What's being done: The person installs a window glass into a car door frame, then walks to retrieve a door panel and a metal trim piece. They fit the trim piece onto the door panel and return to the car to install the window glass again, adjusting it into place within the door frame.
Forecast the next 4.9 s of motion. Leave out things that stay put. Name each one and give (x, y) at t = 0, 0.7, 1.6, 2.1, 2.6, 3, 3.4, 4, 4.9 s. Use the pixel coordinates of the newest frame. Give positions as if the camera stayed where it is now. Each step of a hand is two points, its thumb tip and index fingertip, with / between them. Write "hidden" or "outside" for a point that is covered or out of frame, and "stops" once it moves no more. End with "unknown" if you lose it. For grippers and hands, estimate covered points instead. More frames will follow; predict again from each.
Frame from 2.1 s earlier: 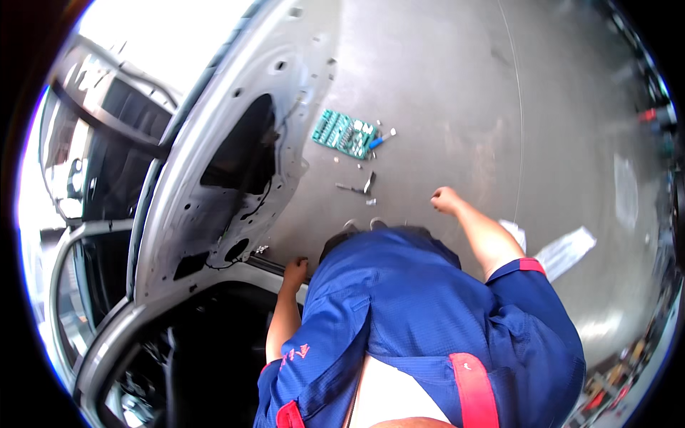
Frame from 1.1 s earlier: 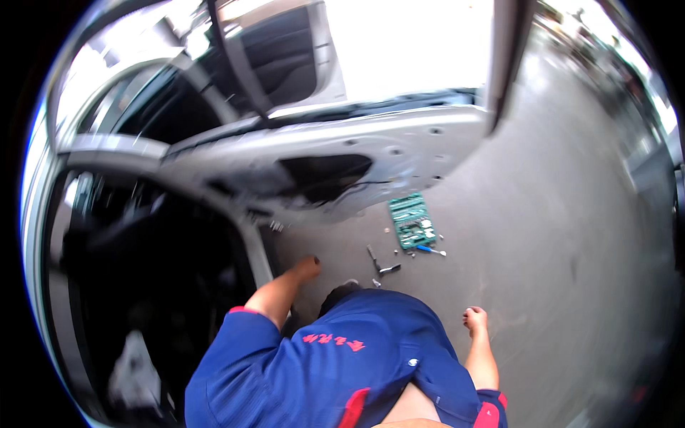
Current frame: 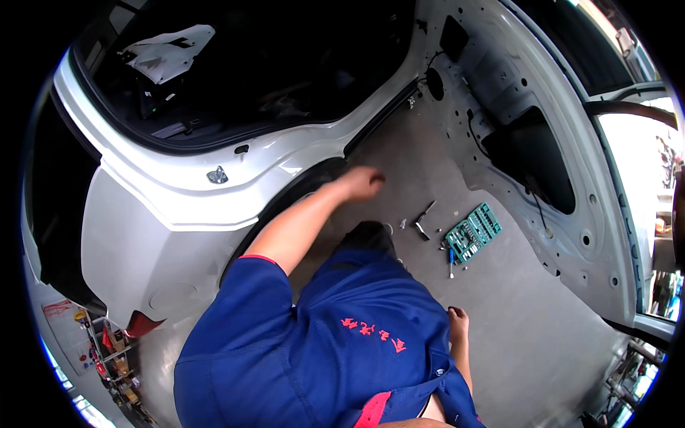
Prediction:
tinted window glass with black rubber edge: hidden (295, 97) (285, 75) (343, 51) (454, 91) (554, 138) (650, 201) hidden hidden
left hand: (378, 184)/(382, 178) (274, 95)/(281, 96) (266, 75)/(269, 74) (333, 126)/(329, 117) (391, 126)/(400, 94) (494, 164)/(499, 164) (614, 184)/(611, 182) unknown
right hand: (451, 308)/(449, 307) (432, 265)/(431, 263) (434, 261)/(432, 262) (335, 49)/(354, 62) (471, 143)/(471, 124) (551, 246)/(561, 226) (594, 285)/(617, 271) (606, 332)/(621, 322) unknown

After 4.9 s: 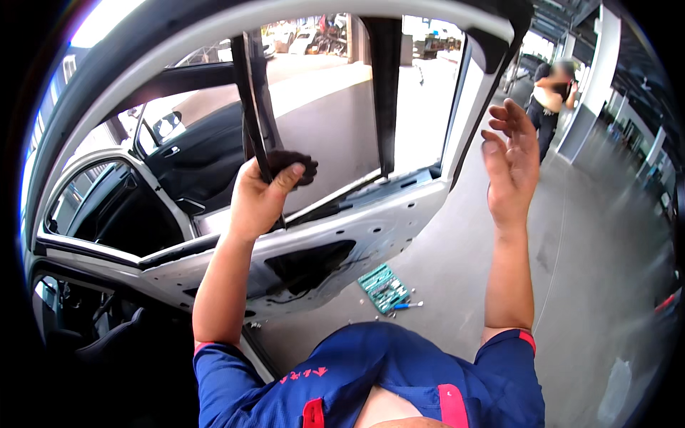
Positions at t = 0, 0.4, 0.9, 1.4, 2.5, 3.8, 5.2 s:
tinted window glass with black rubber edge: (319, 118) (307, 116) (345, 127) (363, 130) (412, 109) (377, 102) (364, 98)
left hand: (301, 167)/(305, 163) (287, 173)/(292, 170) (308, 190)/(311, 186) (324, 185)/(329, 183) (354, 169)/(357, 165) (352, 164)/(359, 157) (357, 159)/(365, 154)
right hand: (489, 143)/(511, 105) (446, 126)/(493, 68) (447, 131)/(489, 75) (435, 149)/(498, 74) (454, 124)/(503, 84) (467, 147)/(455, 120) (460, 144)/(430, 118)

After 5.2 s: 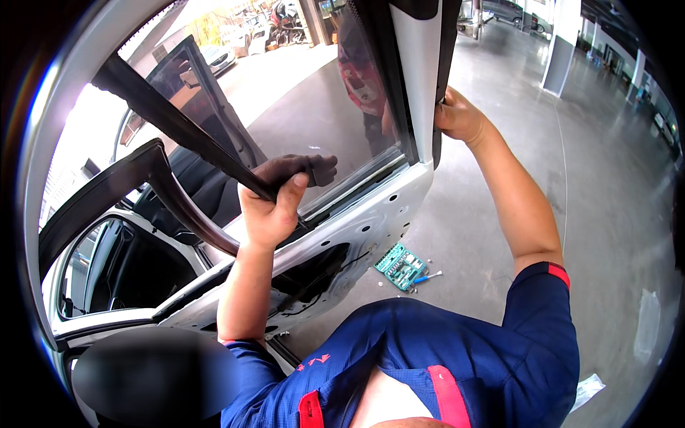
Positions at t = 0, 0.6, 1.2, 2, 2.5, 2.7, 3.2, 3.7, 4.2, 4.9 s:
tinted window glass with black rubber edge: (294, 96) (312, 98) (309, 101) (309, 101) (309, 101) (314, 100) (299, 95) (316, 106) (303, 111) (312, 110)
left hand: (307, 172)/(317, 161) (295, 173)/(272, 110) (129, 183)/(182, 99) (154, 124)/(175, 88) (151, 131)/(189, 77) (178, 95)/(212, 57) (159, 186)/(176, 136) (140, 212)/(143, 168) (249, 176)/(256, 144) (239, 147)/(240, 112)
right hand: (432, 115)/(392, 89) (463, 113)/(403, 68) (431, 99)/(388, 53) (447, 67)/(395, 57) (438, 75)/(399, 56) (445, 60)/(397, 44) (422, 56)/(381, 51) (443, 60)/(394, 44) (434, 57)/(392, 42) (462, 78)/(414, 65)

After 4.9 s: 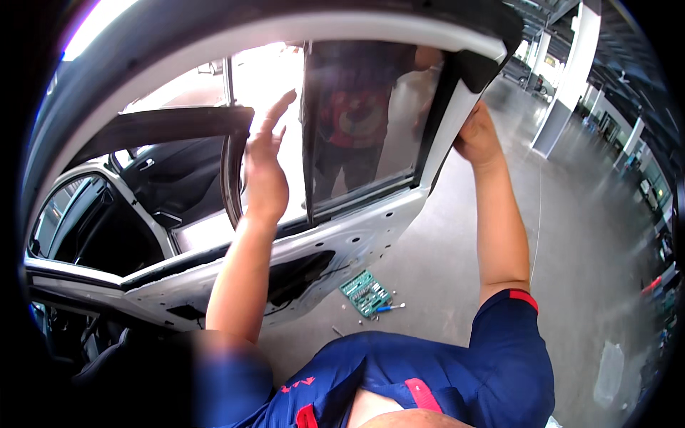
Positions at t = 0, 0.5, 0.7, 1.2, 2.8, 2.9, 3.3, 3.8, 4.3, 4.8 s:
tinted window glass with black rubber edge: (367, 120) (367, 120) (360, 112) (376, 109) (370, 119) (357, 124) (355, 143) (364, 158) (368, 153) (348, 141)
left hand: (274, 130)/(282, 101) (140, 123)/(171, 79) (242, 68)/(265, 49) (156, 77)/(192, 44) (296, 108)/(308, 78) (280, 96)/(303, 73) (221, 122)/(267, 92) (260, 121)/(294, 97) (271, 116)/(302, 105) (295, 292)/(290, 280)
right hand: (467, 119)/(430, 102) (463, 116)/(423, 87) (457, 116)/(428, 82) (473, 117)/(434, 81) (468, 120)/(472, 57) (458, 117)/(445, 69) (435, 105)/(413, 105) (447, 110)/(419, 99) (434, 107)/(424, 97) (417, 134)/(400, 120)

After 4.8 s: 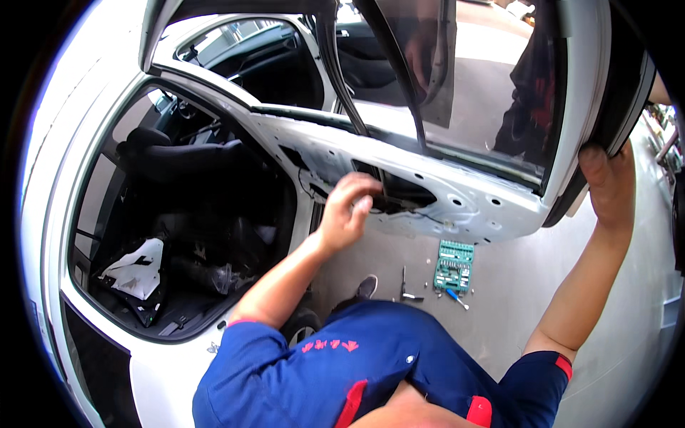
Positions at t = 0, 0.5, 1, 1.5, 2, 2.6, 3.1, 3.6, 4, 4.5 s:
left hand: (368, 201)/(375, 189) (344, 250)/(348, 244) (324, 262)/(327, 261) (360, 268)/(360, 268) (456, 308)/(452, 309) (598, 291)/(594, 292) (604, 272)/(600, 275) (645, 253)/(642, 254) (650, 252)/(647, 254) (663, 251)/(662, 251)
right hand: (573, 138)/(570, 117) (612, 129)/(605, 123) (513, 304)/(523, 295) (377, 404)/(374, 403) (490, 403)/(487, 403) (535, 402)/(530, 401) (625, 354)/(623, 353) (630, 340)/(626, 342) (657, 314)/(655, 314) (660, 316)/(657, 319)

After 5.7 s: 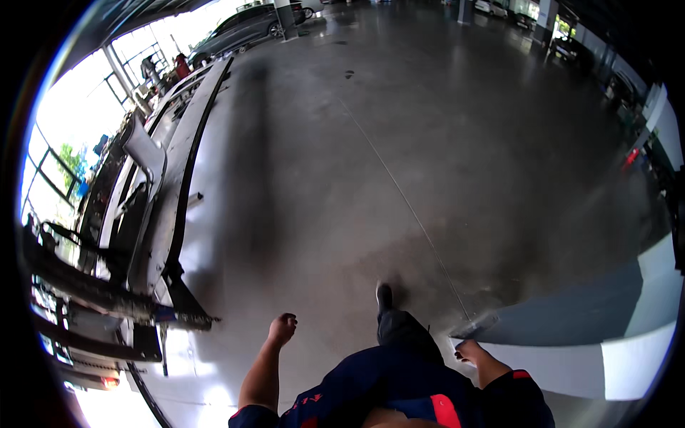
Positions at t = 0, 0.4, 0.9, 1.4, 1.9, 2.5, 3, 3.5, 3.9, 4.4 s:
left hand: (297, 324)/(300, 324) (294, 280)/(296, 284) (285, 188)/(287, 192) (270, 125)/(271, 128) (288, 117)/(288, 120) (294, 68)/(295, 71) (296, 55)/(296, 58) (298, 46)/(298, 48) (302, 49)/(302, 51) (304, 30)/(304, 32)
right hand: (457, 350)/(456, 354) (401, 219)/(404, 225) (392, 168)/(395, 172) (365, 113)/(367, 116) (354, 79)/(354, 82) (342, 52)/(343, 54) (344, 49)/(345, 50) (336, 38)/(337, 39) (336, 31)/(336, 32) (338, 33)/(338, 33)

